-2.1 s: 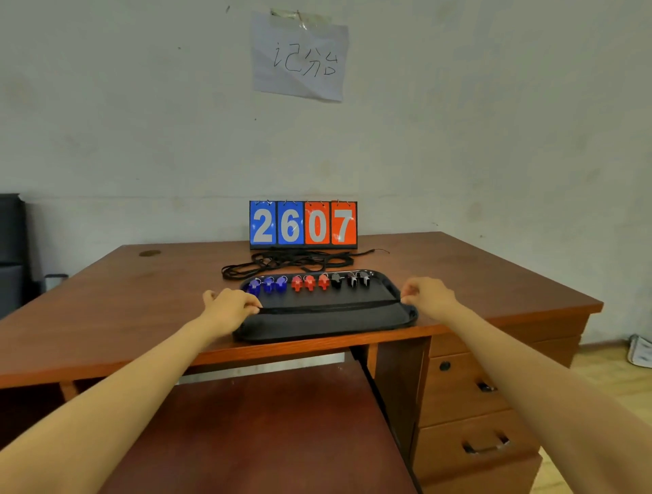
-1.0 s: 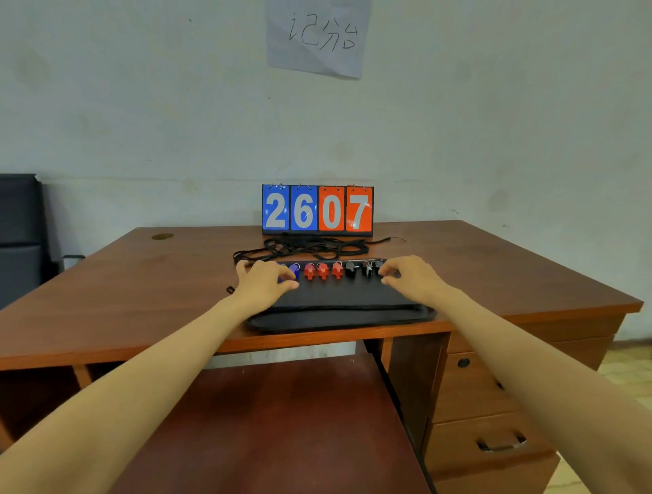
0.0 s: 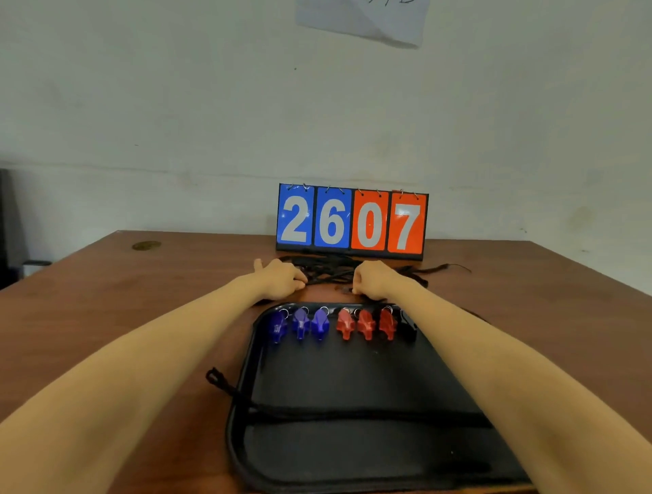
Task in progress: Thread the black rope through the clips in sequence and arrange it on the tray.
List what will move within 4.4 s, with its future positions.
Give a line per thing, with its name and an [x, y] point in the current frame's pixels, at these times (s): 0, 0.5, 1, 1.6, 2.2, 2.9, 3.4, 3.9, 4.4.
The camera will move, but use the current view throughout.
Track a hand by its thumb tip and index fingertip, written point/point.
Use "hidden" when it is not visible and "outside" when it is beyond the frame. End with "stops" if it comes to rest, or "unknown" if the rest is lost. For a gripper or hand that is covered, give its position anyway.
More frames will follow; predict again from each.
black lanyard rope: [351, 287] [360, 244] [384, 234] [395, 222] [396, 356] [397, 402] [395, 410] stops
left hand: [305, 281]/[309, 277] [360, 223]/[361, 227] [380, 237]/[375, 245] [312, 214]/[315, 221] [269, 327]/[270, 328] [271, 373]/[270, 366] [271, 400]/[274, 396] [332, 371]/[326, 348] [363, 280]/[361, 275]
right hand: [354, 289]/[356, 290] [365, 232]/[361, 229] [397, 224]/[392, 227] [495, 225]/[486, 226] [551, 355]/[540, 352] [547, 386]/[531, 380] [548, 407]/[521, 395] [503, 368]/[491, 358] [409, 282]/[402, 271]

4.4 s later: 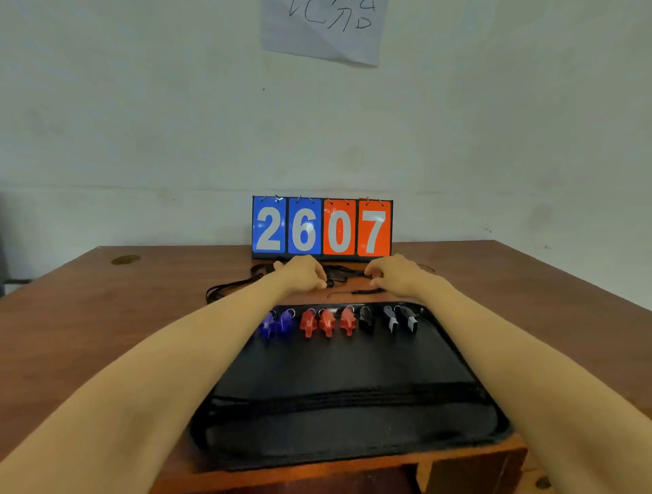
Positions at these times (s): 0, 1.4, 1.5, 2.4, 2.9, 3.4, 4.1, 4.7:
black lanyard rope: [367, 290] [350, 219] [350, 216] [344, 307] [348, 374] [349, 379] stops
left hand: [327, 282]/[327, 278] [322, 219]/[325, 224] [311, 221]/[316, 224] [235, 306]/[251, 304] [239, 352]/[249, 353] [255, 369]/[253, 372] [246, 388]/[250, 385] [269, 348]/[264, 339]
right hand: [369, 283]/[364, 273] [412, 199]/[410, 199] [425, 194]/[423, 195] [477, 301]/[466, 296] [488, 366]/[488, 381] [476, 360]/[461, 348] [471, 375]/[459, 377] [413, 343]/[408, 340]

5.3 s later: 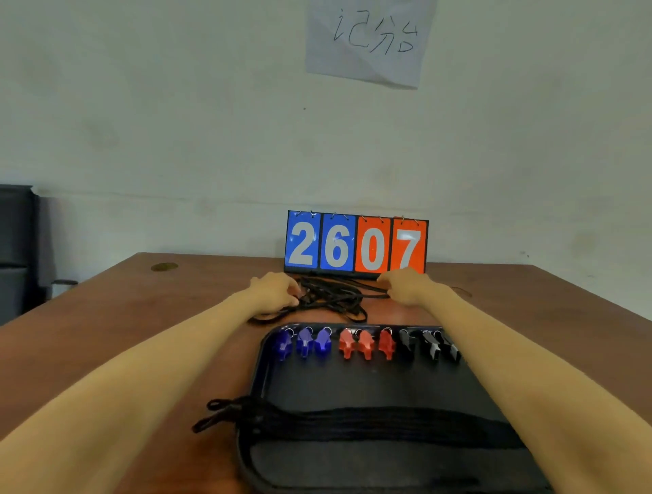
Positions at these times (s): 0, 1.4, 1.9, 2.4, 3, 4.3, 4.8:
black lanyard rope: [362, 285] [393, 282] [387, 260] [392, 236] [395, 383] [393, 411] [393, 411]
left hand: [300, 300]/[301, 291] [395, 276]/[390, 267] [360, 260]/[360, 263] [292, 224]/[295, 230] [263, 347]/[266, 350] [340, 361]/[329, 350] [362, 291]/[360, 281]
right hand: [392, 289]/[378, 280] [404, 272]/[400, 271] [436, 253]/[431, 252] [513, 247]/[507, 244] [554, 386]/[553, 386] [493, 377]/[478, 361] [441, 297]/[430, 283]

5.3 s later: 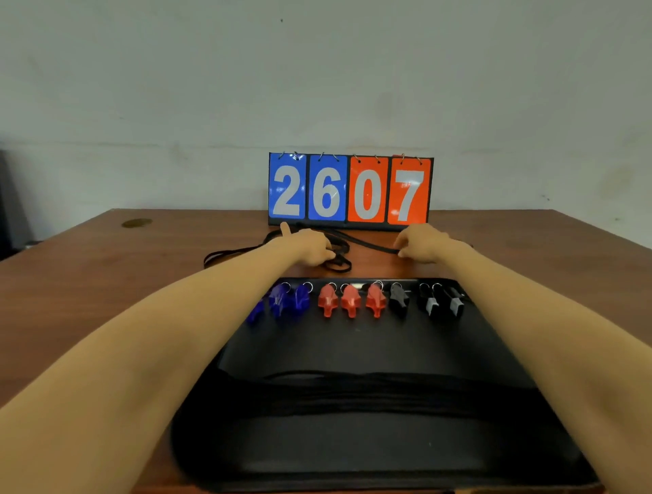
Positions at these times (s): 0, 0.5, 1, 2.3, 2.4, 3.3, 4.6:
black lanyard rope: [362, 242] [385, 224] [383, 216] [357, 215] [354, 238] [372, 366] [362, 367]
left hand: [333, 252]/[330, 246] [382, 225]/[381, 221] [353, 217]/[350, 224] [253, 196]/[267, 205] [232, 220]/[249, 232] [217, 350]/[230, 363] [260, 247]/[258, 242]
right hand: [399, 253]/[394, 250] [395, 219]/[396, 221] [418, 202]/[413, 209] [470, 224]/[481, 225] [488, 244]/[492, 247] [566, 380]/[544, 381] [351, 251]/[345, 237]

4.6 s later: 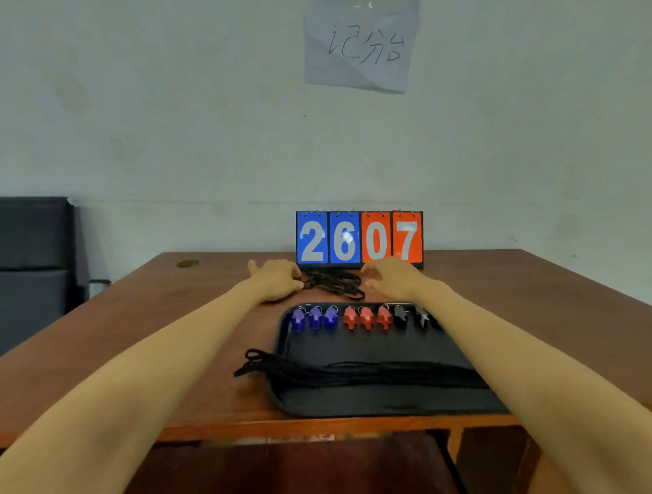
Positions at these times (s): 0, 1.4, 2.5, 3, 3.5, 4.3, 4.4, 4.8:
black lanyard rope: [321, 278] [316, 249] [360, 242] [387, 338] [392, 363] [379, 364] stops
left hand: [303, 280]/[299, 277] [285, 240]/[290, 244] [286, 236]/[288, 242] [288, 326]/[285, 330] [299, 342]/[299, 346] [335, 311]/[330, 312] [332, 292]/[329, 293] [312, 280]/[319, 276]
right hand: [366, 282]/[361, 273] [333, 247]/[333, 246] [456, 240]/[453, 243] [523, 331]/[514, 334] [531, 353]/[525, 354] [424, 324]/[416, 314] [403, 306]/[398, 300] [368, 285]/[356, 281]

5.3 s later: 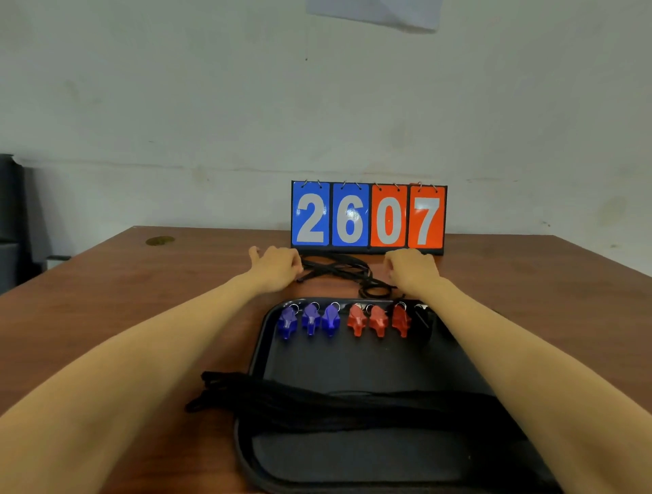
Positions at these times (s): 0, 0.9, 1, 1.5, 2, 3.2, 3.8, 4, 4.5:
black lanyard rope: [334, 267] [287, 268] [280, 266] [293, 239] [347, 193] [412, 290] [410, 375] [409, 376] [385, 379]
left hand: [298, 261]/[299, 269] [282, 238]/[279, 245] [275, 235]/[273, 242] [242, 259]/[246, 256] [319, 212]/[323, 223] [286, 280]/[290, 282] [273, 355]/[280, 362] [270, 359]/[276, 365] [305, 398]/[299, 372]
right hand: [393, 268]/[387, 266] [296, 273]/[289, 273] [285, 278]/[278, 275] [315, 205]/[313, 208] [404, 155]/[401, 155] [574, 301]/[560, 297] [593, 383]/[595, 395] [588, 391]/[592, 407] [549, 411]/[520, 380]

